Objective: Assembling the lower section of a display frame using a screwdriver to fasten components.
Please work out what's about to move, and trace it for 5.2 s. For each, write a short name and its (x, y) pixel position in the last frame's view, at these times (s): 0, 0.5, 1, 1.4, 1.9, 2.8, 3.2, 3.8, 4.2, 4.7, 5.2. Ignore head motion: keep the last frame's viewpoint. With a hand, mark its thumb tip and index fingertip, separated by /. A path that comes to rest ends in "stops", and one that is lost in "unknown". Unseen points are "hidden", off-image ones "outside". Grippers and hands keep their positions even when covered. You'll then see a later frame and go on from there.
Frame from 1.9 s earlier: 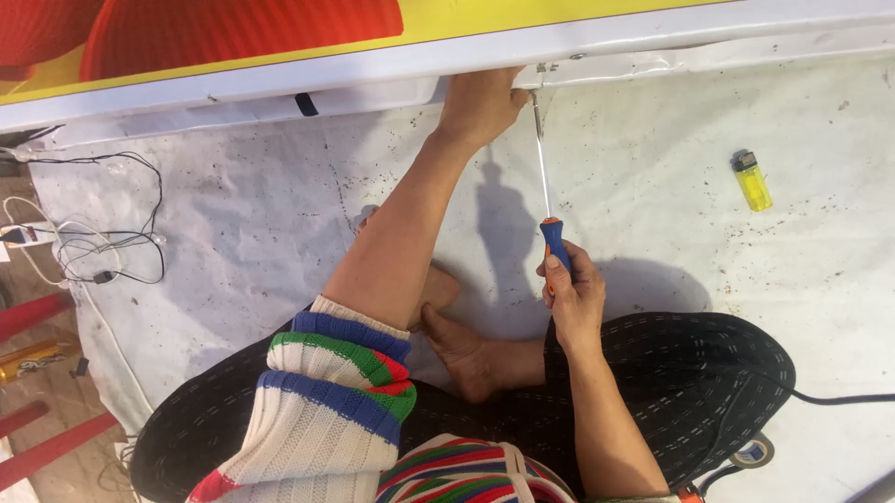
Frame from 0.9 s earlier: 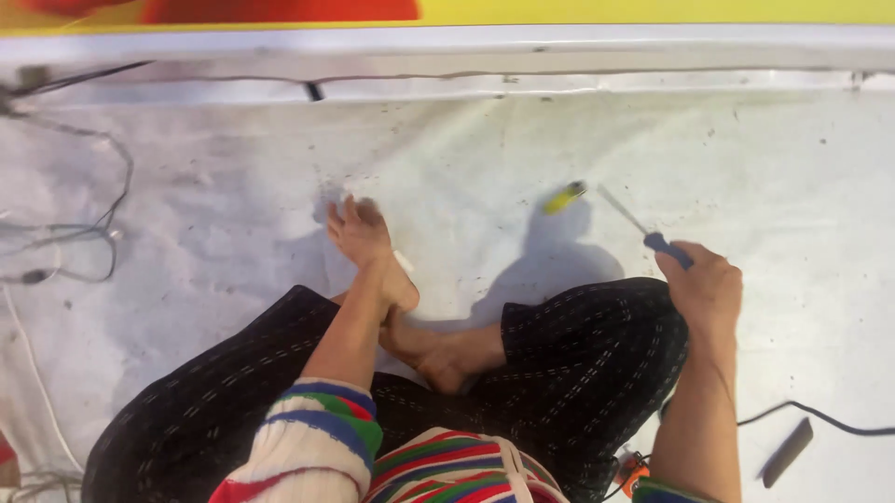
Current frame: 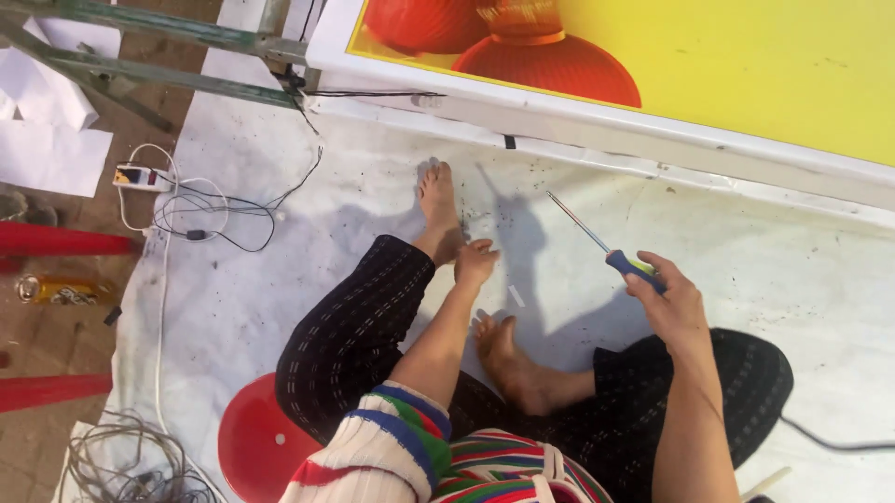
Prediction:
blue and orange screwdriver: (608, 251) (576, 256) (590, 262) (587, 263) (584, 261) (590, 258) (600, 257) (590, 257) (590, 253) (588, 256) (620, 250)
small metal screw: hidden hidden (592, 191) (577, 190) (575, 189) (587, 186) (600, 186) (586, 187) (587, 183) (588, 186) (639, 184)
left hand: (500, 253)/(491, 243) (556, 217)/(559, 218) (572, 194)/(561, 184) (577, 134)/(565, 119) (570, 154)/(562, 127) (560, 147)/(562, 117) (538, 167)/(508, 146) (526, 199)/(508, 175) (479, 137)/(448, 119) unknown
right hand: (627, 275)/(639, 258) (591, 291)/(589, 278) (588, 291)/(590, 289) (580, 290)/(582, 288) (578, 289)/(580, 287) (582, 286)/(586, 285) (592, 278)/(590, 284) (584, 278)/(583, 286) (585, 278)/(583, 284) (585, 279)/(582, 286) (606, 271)/(600, 280)

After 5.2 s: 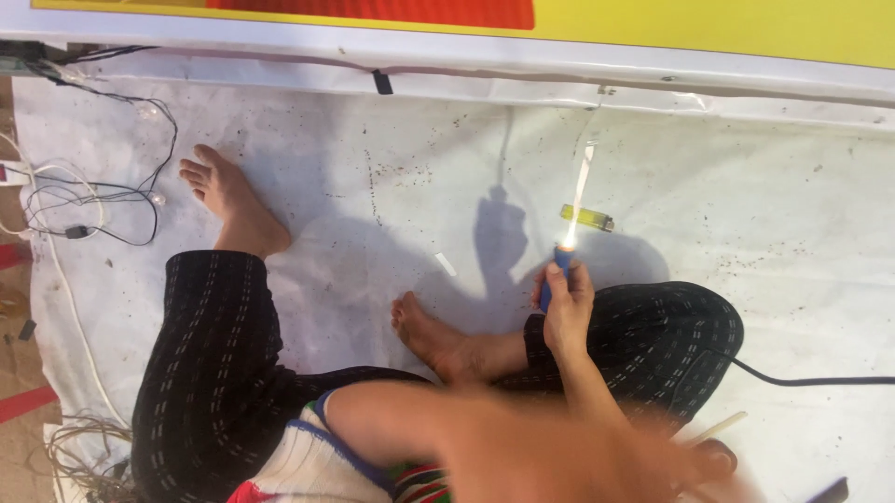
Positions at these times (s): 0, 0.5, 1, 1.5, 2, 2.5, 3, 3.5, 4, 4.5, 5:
blue and orange screwdriver: (571, 232) (571, 229) (581, 222) (581, 220) (581, 220) (582, 219) (586, 221) (584, 217) stops
small metal screw: (590, 145) (586, 133) (597, 122) (592, 122) (594, 122) (594, 121) (597, 120) (590, 121) stops
left hand: (622, 393)/(579, 305) (584, 185)/(579, 165) (591, 176)/(593, 161) (589, 172)/(593, 159) (588, 172)/(593, 160) (590, 170)/(591, 158) (599, 243)/(601, 232) (598, 232)/(597, 228) (595, 230)/(597, 223) stops
right hand: (554, 260)/(549, 270) (564, 257)/(557, 266) (573, 251)/(566, 259) (572, 249)/(567, 258) (574, 250)/(566, 258) (579, 253)/(568, 255) (606, 240)/(570, 251) (592, 258)/(576, 263) (591, 251)/(570, 270) (593, 249)/(570, 265) (593, 254)/(567, 259)

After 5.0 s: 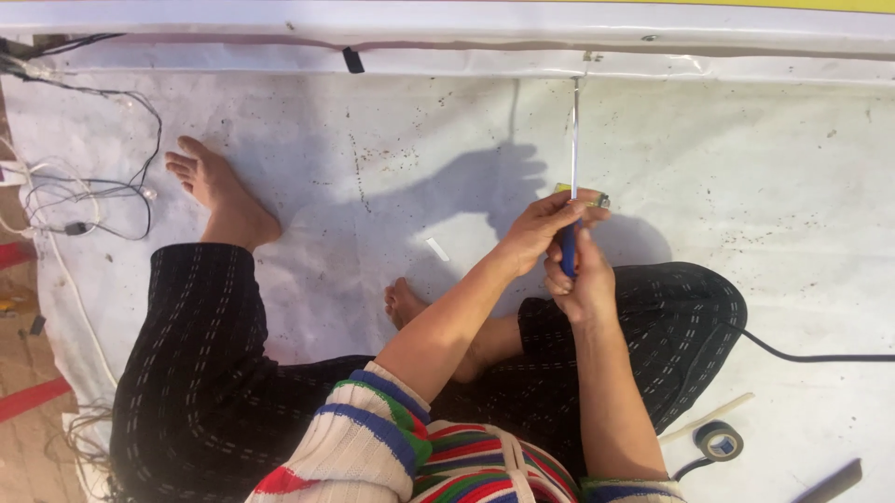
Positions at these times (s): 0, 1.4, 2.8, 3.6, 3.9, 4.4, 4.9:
left hand: (586, 203)/(594, 193) (586, 202)/(598, 190) (587, 204)/(595, 188) (590, 211)/(585, 199) (588, 208)/(589, 200) (594, 211)/(587, 207) (588, 209)/(579, 204)
right hand: (590, 229)/(562, 236) (596, 225)/(566, 245) (565, 239)/(566, 232) (549, 246)/(576, 221) (561, 236)/(563, 232) (561, 243)/(585, 227) (553, 239)/(575, 224)

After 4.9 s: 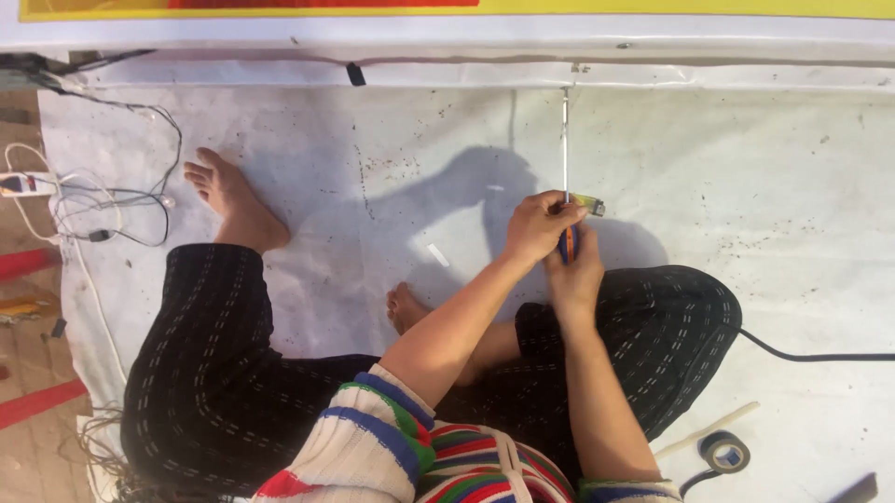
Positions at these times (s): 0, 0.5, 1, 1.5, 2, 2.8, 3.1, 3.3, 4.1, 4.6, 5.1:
blue and orange screwdriver: (565, 189) (572, 190) (570, 188) (557, 195) (503, 225) (509, 225) stops
small metal screw: (565, 92) (571, 91) (569, 88) hidden hidden (591, 70) stops
left hand: (583, 212)/(575, 207) (584, 206)/(580, 201) (586, 211)/(579, 199) (574, 221)/(570, 214) (523, 241)/(524, 238) (527, 240)/(526, 239) stops
right hand: (548, 241)/(570, 227) (553, 243)/(578, 223) (552, 240)/(576, 220) (539, 251)/(554, 234) (592, 127)/(590, 120) (596, 72)/(591, 77) (597, 72)/(595, 73) (596, 71)/(596, 71) (599, 69)/(593, 69) (586, 83)/(587, 76) (592, 72)/(590, 74)

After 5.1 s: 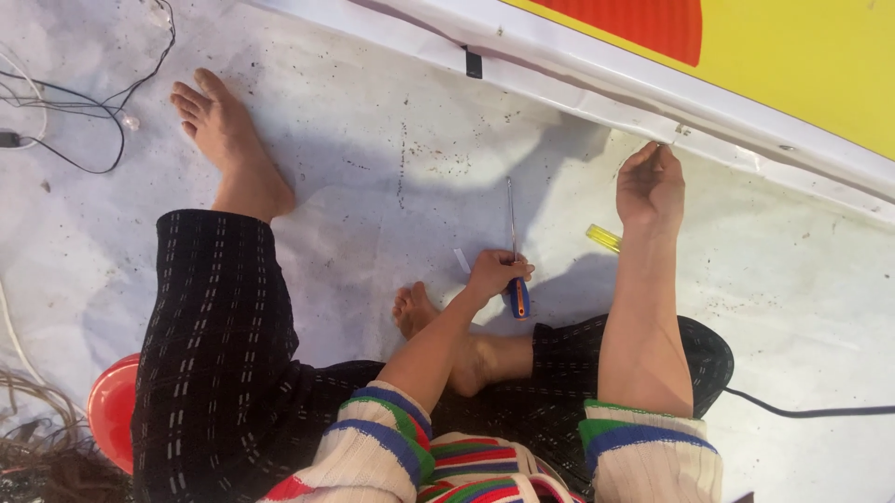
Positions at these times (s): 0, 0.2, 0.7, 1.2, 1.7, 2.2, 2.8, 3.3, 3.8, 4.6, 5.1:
blue and orange screwdriver: (515, 250) (515, 249) (536, 242) (598, 252) (602, 236) (602, 238) (598, 235) (599, 235) (593, 236) stops
small metal screw: (661, 144) (663, 144) (658, 146) (653, 149) (648, 151) (643, 151) (631, 145) (638, 148) (630, 148) stops
left hand: (532, 268)/(526, 265) (531, 267)/(525, 264) (548, 263)/(545, 256) (597, 272)/(593, 258) (600, 257)/(591, 243) (610, 262)/(595, 242) (609, 267)/(598, 243) (612, 262)/(594, 244) (601, 259)/(585, 235) (600, 256)/(590, 233) (589, 250)/(588, 225)
right hand: (667, 148)/(665, 150) (669, 147)/(668, 148) (621, 209)/(626, 200) (604, 282)/(588, 265) (608, 280)/(599, 258) (606, 276)/(596, 258) (581, 287)/(584, 273) (603, 287)/(593, 277) (603, 285)/(582, 282) (596, 283)/(586, 278) (597, 281)/(585, 273)

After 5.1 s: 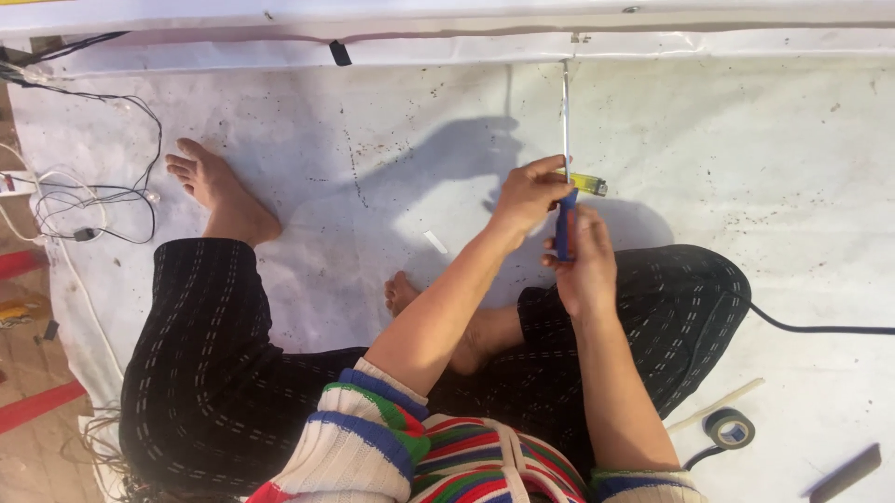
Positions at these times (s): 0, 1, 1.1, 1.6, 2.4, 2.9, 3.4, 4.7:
left hand: (571, 188)/(568, 163) (577, 157)/(565, 142) (563, 141)/(556, 116) (539, 126)/(555, 68) (537, 131)/(558, 74) (561, 75)/(567, 80) stops
right hand: (586, 218)/(576, 214) (558, 213)/(572, 213) (574, 210)/(566, 210) (575, 211)/(558, 211) (568, 221)/(569, 212) (574, 215)/(559, 215) (583, 220)/(576, 209) (585, 220)/(571, 214)

